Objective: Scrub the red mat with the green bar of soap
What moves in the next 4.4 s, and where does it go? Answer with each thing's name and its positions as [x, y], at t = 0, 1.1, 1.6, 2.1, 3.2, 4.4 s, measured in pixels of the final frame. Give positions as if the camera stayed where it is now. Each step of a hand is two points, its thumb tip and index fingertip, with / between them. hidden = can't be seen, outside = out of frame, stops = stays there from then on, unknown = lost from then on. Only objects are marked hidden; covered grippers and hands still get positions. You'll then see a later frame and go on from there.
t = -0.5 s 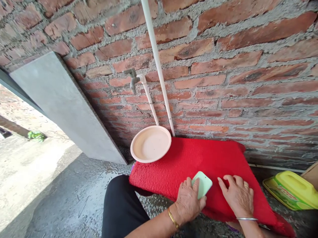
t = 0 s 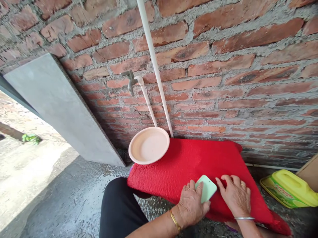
light green soap bar: [205, 189] [205, 181] [209, 185] [214, 197] [201, 198] [204, 198]
left hand: [208, 205]/[200, 182] [208, 194]/[201, 174] [212, 198]/[205, 177] [218, 214]/[209, 188] [200, 214]/[197, 189] [205, 215]/[199, 190]

